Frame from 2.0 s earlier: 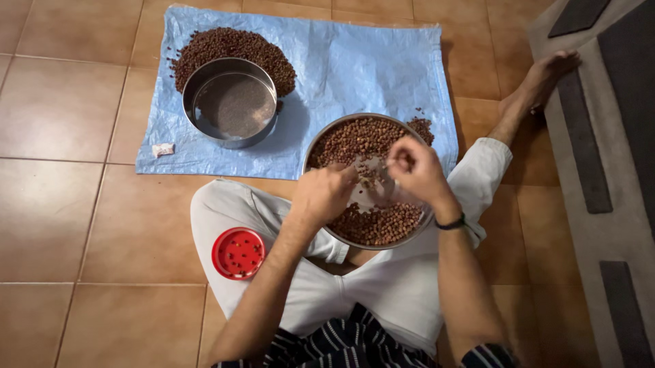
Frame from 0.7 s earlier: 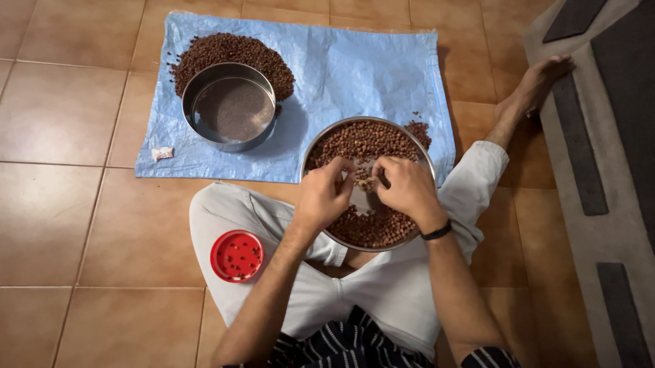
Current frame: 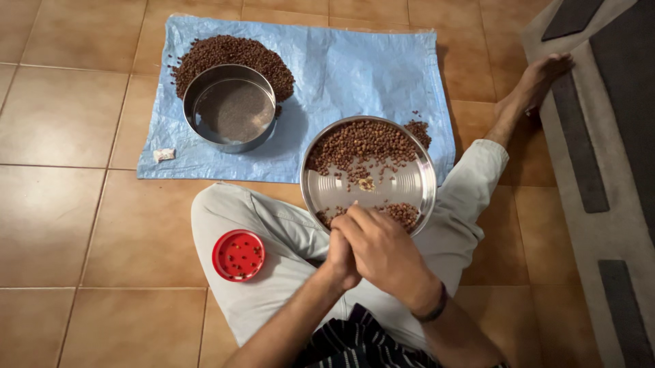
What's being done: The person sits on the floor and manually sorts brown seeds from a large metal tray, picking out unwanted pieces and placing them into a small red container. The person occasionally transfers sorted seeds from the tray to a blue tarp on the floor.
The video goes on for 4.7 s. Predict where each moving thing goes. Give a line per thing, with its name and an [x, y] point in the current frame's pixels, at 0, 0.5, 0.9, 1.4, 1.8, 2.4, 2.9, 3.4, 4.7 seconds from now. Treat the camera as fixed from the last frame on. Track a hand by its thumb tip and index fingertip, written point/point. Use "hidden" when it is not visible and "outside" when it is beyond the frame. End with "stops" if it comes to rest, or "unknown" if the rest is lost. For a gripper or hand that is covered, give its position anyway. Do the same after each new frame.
left hand: [349, 217]/[375, 218] [352, 186]/[348, 181] [359, 174]/[366, 169] [365, 168]/[365, 162] [278, 174]/[287, 181] [327, 177]/[331, 173] [332, 200]/[332, 194] [224, 186]/[237, 192] [237, 200]/[255, 206]
right hand: [350, 237]/[338, 225] [403, 170]/[400, 155] [410, 176]/[403, 164] [406, 184]/[399, 167] [398, 181]/[389, 162] [379, 198]/[366, 188] [368, 193]/[355, 177] [345, 195]/[331, 175] [350, 213]/[351, 208]

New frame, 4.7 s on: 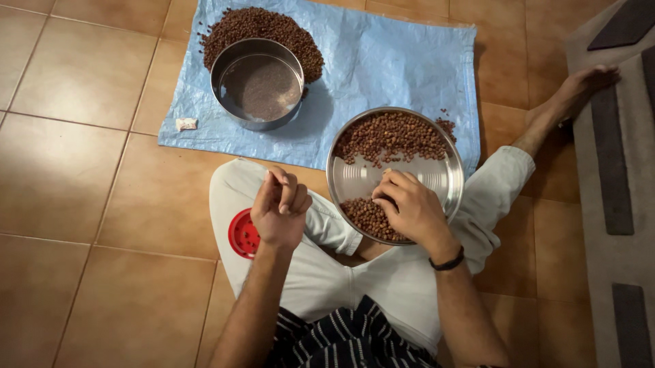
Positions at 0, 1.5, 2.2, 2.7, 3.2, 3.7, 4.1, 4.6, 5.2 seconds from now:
small bunch of dark brown seeds: [280, 208] [301, 213] [300, 214] [314, 213] [328, 212] hidden hidden hidden hidden
left hand: [266, 174]/[283, 182] [288, 176]/[305, 194] [295, 183]/[308, 197] [293, 184]/[306, 196] [315, 180]/[345, 205] [314, 173]/[322, 185] [329, 168]/[326, 160] [332, 172]/[328, 172] [334, 176]/[340, 172]
right hand: [376, 201]/[378, 196] [379, 190]/[376, 184] [376, 191]/[378, 188] [377, 183]/[376, 182] [358, 203]/[357, 201] [361, 168]/[349, 147] [390, 163]/[373, 155] [394, 170]/[385, 161] [371, 177]/[370, 170]

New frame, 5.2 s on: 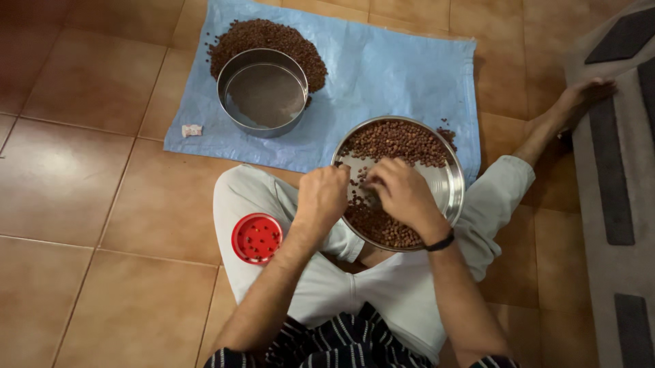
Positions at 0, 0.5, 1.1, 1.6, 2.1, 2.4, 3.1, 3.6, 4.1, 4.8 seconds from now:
left hand: [337, 183]/[342, 180] [300, 172]/[304, 174] [296, 175]/[303, 185] [312, 170]/[322, 184] [340, 170]/[335, 174] [336, 178]/[338, 177] [334, 180]/[336, 176] [344, 176]/[339, 174] [323, 152]/[329, 167] [362, 173]/[364, 171]
right hand: [373, 185]/[372, 179] [359, 192]/[357, 187] [365, 195]/[356, 190] [363, 183]/[361, 176] [364, 184]/[360, 175] [362, 188]/[359, 176] [387, 175]/[382, 171] [385, 185]/[385, 178] [414, 167]/[411, 169] [408, 187]/[409, 179]

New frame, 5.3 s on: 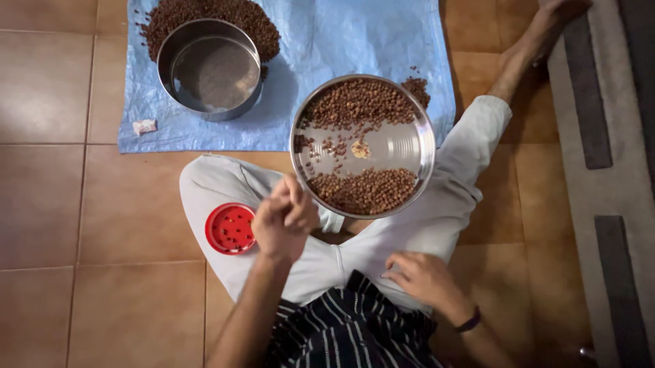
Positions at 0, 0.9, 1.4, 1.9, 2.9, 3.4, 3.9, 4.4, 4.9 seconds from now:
left hand: [284, 199]/[291, 202] [301, 240]/[323, 238] [214, 209]/[225, 224] [191, 213]/[209, 221] [328, 124]/[332, 118] [334, 122]/[341, 113] [324, 92]/[326, 92] [321, 106]/[319, 99] [322, 115]/[330, 110]
right hand: [384, 277]/[390, 265] [303, 267]/[295, 259] [372, 151]/[370, 140] [370, 137]/[373, 132] [361, 123]/[354, 111] [372, 124]/[355, 109] [394, 86]/[389, 85] [355, 114]/[345, 105] [353, 120]/[349, 109]

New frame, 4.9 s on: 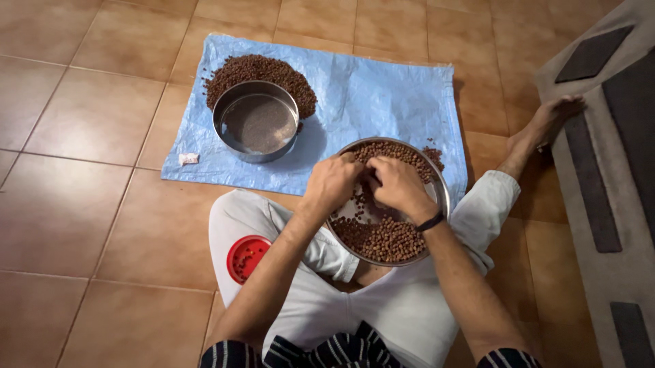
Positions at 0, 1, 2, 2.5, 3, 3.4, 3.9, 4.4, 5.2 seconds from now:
left hand: [350, 174]/[357, 171] [352, 166]/[351, 163] [340, 170]/[345, 168] [347, 173]/[354, 170] [342, 172]/[345, 173] [354, 174]/[353, 174] [329, 149]/[332, 156] [318, 137]/[319, 164] [343, 175]/[347, 175]
right hand: [375, 181]/[373, 172] [400, 176]/[393, 168] [400, 161]/[396, 165] [382, 172]/[380, 165] [387, 174]/[385, 168] [384, 178]/[384, 171] [413, 156]/[406, 153] [382, 175]/[386, 171] [378, 178]/[371, 169]

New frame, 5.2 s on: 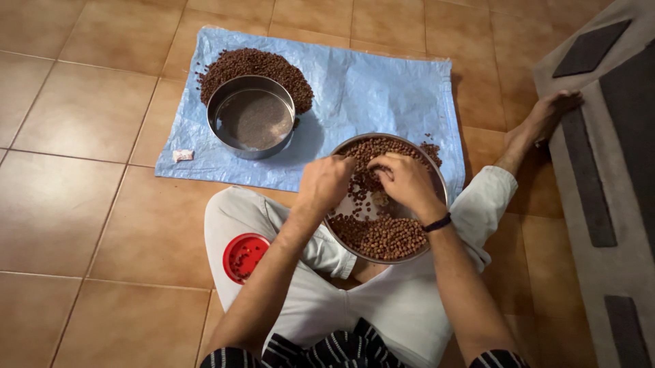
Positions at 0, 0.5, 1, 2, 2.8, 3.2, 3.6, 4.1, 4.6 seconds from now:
left hand: [341, 169]/[344, 170] [338, 171]/[342, 170] [332, 227]/[337, 241] [375, 183]/[373, 173] [383, 186]/[385, 178] [377, 176]/[379, 171] [371, 165]/[376, 163] [377, 181]/[382, 167] [378, 179]/[383, 166]
right hand: [376, 172]/[369, 164] [409, 176]/[401, 167] [391, 214]/[386, 211] [404, 184]/[399, 174] [408, 183]/[401, 172] [406, 183]/[398, 173] [430, 172]/[423, 167] [418, 179]/[411, 167] [415, 179]/[408, 171]

